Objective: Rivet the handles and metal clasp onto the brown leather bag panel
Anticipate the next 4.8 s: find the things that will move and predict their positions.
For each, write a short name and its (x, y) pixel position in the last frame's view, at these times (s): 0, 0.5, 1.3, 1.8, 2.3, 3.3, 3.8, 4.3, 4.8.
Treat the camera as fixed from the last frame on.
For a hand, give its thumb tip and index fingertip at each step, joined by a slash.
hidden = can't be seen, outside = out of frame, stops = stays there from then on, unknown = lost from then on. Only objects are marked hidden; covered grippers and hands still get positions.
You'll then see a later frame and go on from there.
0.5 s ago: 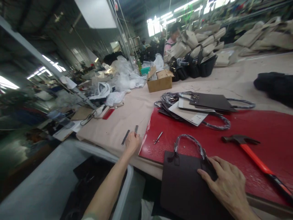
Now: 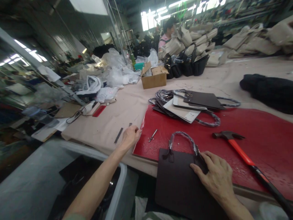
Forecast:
brown leather bag panel with handle: (183, 182) (182, 177) (186, 185) (185, 185) (182, 184) (177, 180) (177, 182) (178, 182) (184, 186)
flat dark metal punch: (119, 136) (120, 132) (117, 136) (158, 148) (171, 156) (170, 159) (170, 159) (174, 162) (177, 161)
left hand: (141, 130)/(138, 133) (123, 135)/(119, 134) (120, 138)/(119, 139) (162, 150)/(158, 145) (174, 158)/(175, 155) (174, 162)/(174, 158) (175, 162)/(174, 158) (179, 163)/(179, 162) (180, 163)/(182, 162)
right hand: (195, 162)/(200, 154) (194, 162)/(200, 153) (193, 164)/(198, 154) (187, 168)/(192, 152) (183, 170)/(188, 155) (182, 171)/(184, 156) (182, 171)/(184, 156) (182, 172)/(185, 156) (194, 169)/(195, 155)

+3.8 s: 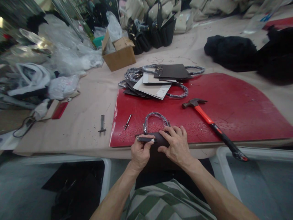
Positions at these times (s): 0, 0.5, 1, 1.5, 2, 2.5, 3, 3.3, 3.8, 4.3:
claw hammer with orange and black handle: (212, 124) (212, 124) (212, 124) (213, 130) (240, 146) (223, 166) (207, 135) stops
brown leather bag panel with handle: (157, 156) (158, 156) (161, 158) (165, 158) (165, 158) (165, 158) (165, 158) (164, 159) (160, 154) (160, 155)
flat dark metal punch: (146, 140) (149, 142) (152, 140) (154, 140) (154, 140) (155, 140) (154, 140) (154, 140) (153, 142) (152, 141)
left hand: (150, 141)/(149, 137) (153, 141)/(153, 140) (155, 141)/(157, 139) (156, 141)/(158, 138) (156, 140)/(158, 138) (156, 141)/(159, 139) (156, 141)/(158, 139) stops
right hand: (159, 146)/(159, 132) (159, 147)/(160, 132) (168, 141)/(167, 129) (210, 129)/(212, 130) (216, 144)/(218, 153) (218, 167)/(220, 170) (202, 134)/(204, 136) (168, 145)/(166, 130) (165, 145)/(163, 131) (165, 145)/(163, 131)

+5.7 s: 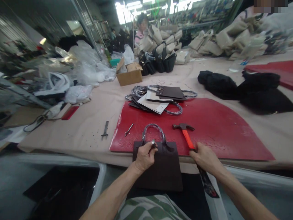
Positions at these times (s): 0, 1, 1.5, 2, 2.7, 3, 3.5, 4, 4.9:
claw hammer with orange and black handle: (195, 151) (199, 161) (195, 148) (192, 139) stops
flat dark metal punch: (153, 145) (157, 145) (150, 141) (143, 138) (97, 131) stops
thin round metal punch: (129, 130) (129, 130) (129, 130) (129, 130) (129, 130) (130, 128) (137, 133) (150, 141) (153, 143)
right hand: (192, 152)/(194, 151) (187, 160)/(192, 168) unknown

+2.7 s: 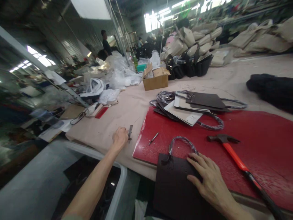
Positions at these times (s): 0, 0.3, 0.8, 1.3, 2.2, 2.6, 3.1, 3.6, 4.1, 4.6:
claw hammer with orange and black handle: (244, 169) (244, 169) (244, 169) (244, 169) (244, 169) (250, 181) outside outside (259, 188) (248, 174)
brown leather bag panel with handle: (181, 186) (183, 191) (184, 191) (185, 193) (189, 195) (189, 195) (189, 195) (189, 195) (189, 195) (185, 193)
thin round metal punch: (154, 138) (155, 137) (167, 148) (182, 161) (187, 165) (186, 165) (187, 169) (186, 169) (187, 168) (179, 161)
left hand: (128, 131)/(127, 132) (155, 137)/(151, 136) (166, 146)/(163, 142) (178, 161)/(180, 162) (182, 164)/(185, 165) (183, 164)/(186, 166) (183, 168)/(188, 169) (183, 168)/(188, 169) (185, 170)/(188, 169) (174, 154)/(176, 158)
right hand: (190, 171)/(187, 159) (189, 174)/(186, 159) (189, 175)/(187, 160) (189, 175)/(187, 160) (224, 173)/(223, 160) (248, 183)/(251, 184) (266, 207)/outside outside (261, 196)/(249, 195) (189, 177)/(190, 160)

